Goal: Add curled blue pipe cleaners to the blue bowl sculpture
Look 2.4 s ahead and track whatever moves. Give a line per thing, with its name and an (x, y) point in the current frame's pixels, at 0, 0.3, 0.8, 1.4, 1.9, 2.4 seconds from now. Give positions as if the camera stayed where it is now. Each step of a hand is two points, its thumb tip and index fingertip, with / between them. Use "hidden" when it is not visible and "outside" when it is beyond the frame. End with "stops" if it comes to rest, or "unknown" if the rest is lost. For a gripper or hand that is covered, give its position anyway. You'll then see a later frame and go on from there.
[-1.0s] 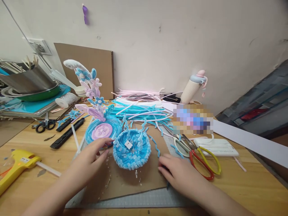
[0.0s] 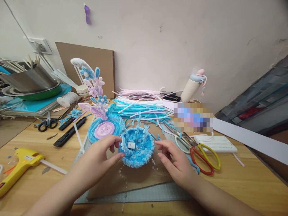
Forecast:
left hand: (123, 152)/(122, 145) (126, 153)/(126, 148) (131, 149)/(132, 151) (130, 149)/(131, 151) (129, 148)/(131, 149) (131, 151)/(130, 146)
right hand: (160, 154)/(154, 145) (160, 146)/(156, 140) (167, 145)/(164, 141) (158, 155)/(150, 150) stops

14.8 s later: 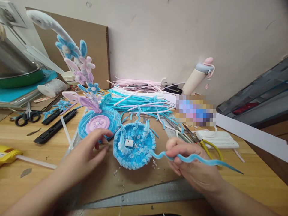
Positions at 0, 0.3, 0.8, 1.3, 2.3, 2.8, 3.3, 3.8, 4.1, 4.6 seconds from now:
curled blue pipe cleaner: (194, 158) (184, 153) (163, 140) (158, 137) (157, 138) (153, 142) (151, 141) stops
left hand: (107, 146)/(112, 137) (111, 150)/(118, 147) (113, 156)/(121, 154) (119, 162)/(125, 161) (120, 163)/(125, 162) (120, 163)/(125, 162) (119, 163)/(125, 162) (118, 162)/(126, 163) stops
right hand: (173, 158)/(168, 155) (163, 155)/(162, 153) (148, 145)/(155, 151) (148, 142)/(154, 149) (148, 143)/(153, 151) (146, 143)/(152, 150) (144, 144)/(153, 152) (145, 144)/(152, 151) stops

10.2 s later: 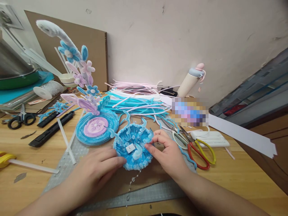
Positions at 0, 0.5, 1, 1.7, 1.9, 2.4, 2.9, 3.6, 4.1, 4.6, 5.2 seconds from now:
curled blue pipe cleaner: (148, 137) (149, 137) (148, 137) (148, 137) (148, 136) (144, 131) (143, 131) (145, 130) stops
left hand: (117, 163)/(125, 163) (117, 163)/(126, 163) (117, 162)/(126, 163) (116, 163)/(125, 164) (115, 161)/(125, 162) (109, 150)/(118, 151) (117, 177)/(130, 168) (135, 165)/(138, 143) (136, 163)/(135, 146) (137, 161)/(136, 151) (135, 160)/(136, 151)
right hand: (145, 144)/(149, 147) (146, 144)/(149, 148) (146, 144)/(149, 147) (146, 145)/(148, 137) (146, 145)/(147, 139) (151, 145)/(144, 147) (151, 146)/(143, 149) (152, 150)/(140, 146) (148, 157)/(142, 151) (146, 161)/(140, 154) (144, 161)/(140, 155)

